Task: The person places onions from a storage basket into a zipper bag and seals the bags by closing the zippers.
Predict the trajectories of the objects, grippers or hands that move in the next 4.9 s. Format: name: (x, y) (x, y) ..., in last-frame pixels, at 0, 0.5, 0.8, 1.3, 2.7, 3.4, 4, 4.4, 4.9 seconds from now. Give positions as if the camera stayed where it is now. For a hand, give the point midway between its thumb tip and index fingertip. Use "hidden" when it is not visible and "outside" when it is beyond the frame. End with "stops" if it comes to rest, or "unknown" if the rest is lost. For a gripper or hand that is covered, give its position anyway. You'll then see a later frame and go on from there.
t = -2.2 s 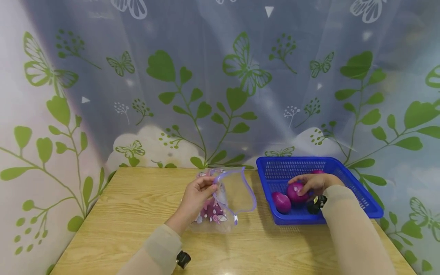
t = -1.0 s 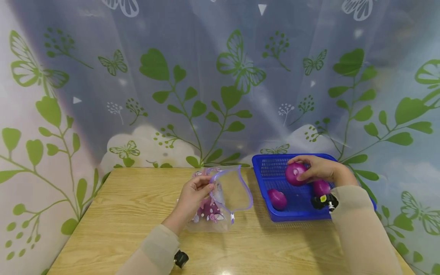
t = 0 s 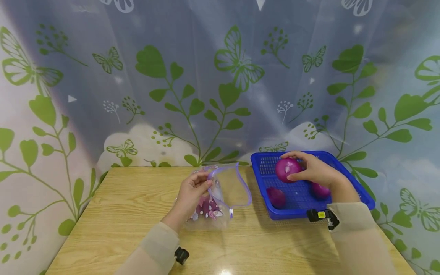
purple onion: (287, 170) (280, 173) (275, 175) (265, 173) (239, 178) (227, 186) (207, 200) stops
right hand: (281, 167) (274, 170) (269, 171) (259, 170) (235, 174) (234, 170) (240, 168) (243, 167) (246, 167)

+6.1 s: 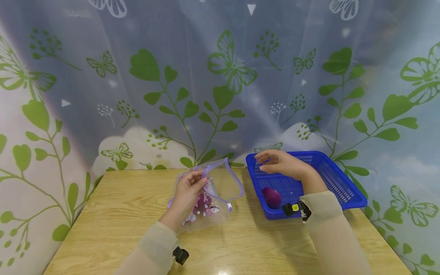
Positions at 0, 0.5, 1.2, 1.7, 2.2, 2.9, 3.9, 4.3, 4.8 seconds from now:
right hand: (256, 162) (261, 163) (264, 171) (265, 180) (262, 186) (264, 190) stops

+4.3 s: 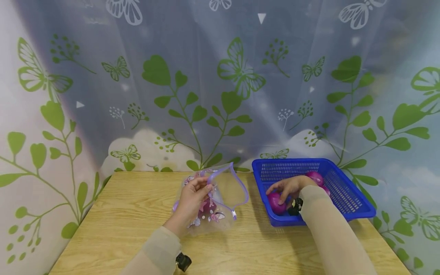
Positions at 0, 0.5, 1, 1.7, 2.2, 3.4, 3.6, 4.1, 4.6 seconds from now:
purple onion: (277, 202) (277, 201) (280, 193) (280, 186) (277, 182) (256, 177) (254, 177) (248, 179) (242, 184)
right hand: (271, 197) (271, 196) (274, 187) (274, 182) (271, 178) (253, 172) (251, 172) (245, 175) (238, 180)

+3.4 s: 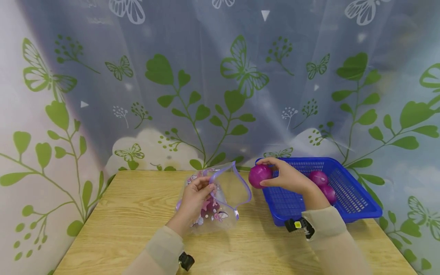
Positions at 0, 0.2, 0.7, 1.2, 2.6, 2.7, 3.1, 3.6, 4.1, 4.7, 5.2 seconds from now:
purple onion: (260, 176) (257, 177) (252, 179) (245, 183) (222, 199) stops
right hand: (257, 171) (254, 171) (248, 174) (242, 179) (248, 176) (249, 176) (252, 174) (258, 168) (268, 161) (285, 150) (301, 137)

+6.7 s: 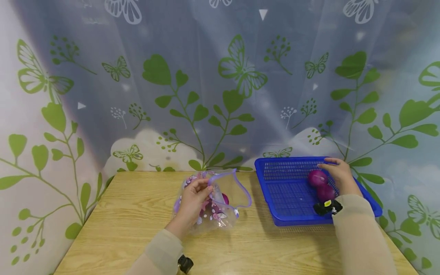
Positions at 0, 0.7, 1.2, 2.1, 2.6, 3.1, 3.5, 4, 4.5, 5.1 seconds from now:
purple onion: (326, 193) (326, 193) (326, 193) (325, 193) (324, 194) (323, 193) (323, 187) (321, 174) (314, 160) (298, 154)
right hand: (316, 161) (317, 173) (316, 181) (316, 187) (317, 188) (316, 188) (313, 185) (311, 171) (305, 159) (291, 153)

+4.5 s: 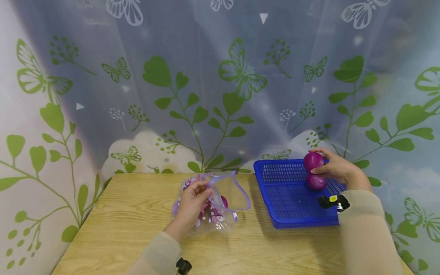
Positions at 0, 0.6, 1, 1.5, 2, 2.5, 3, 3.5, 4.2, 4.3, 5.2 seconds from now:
purple onion: (313, 162) (298, 156) (284, 157) (270, 162) (257, 172) (246, 180) (241, 184) (230, 191) (228, 201) stops
right hand: (304, 161) (291, 155) (278, 156) (265, 162) (251, 172) (242, 179) (236, 182) (235, 181) (241, 175) (241, 175) (255, 164)

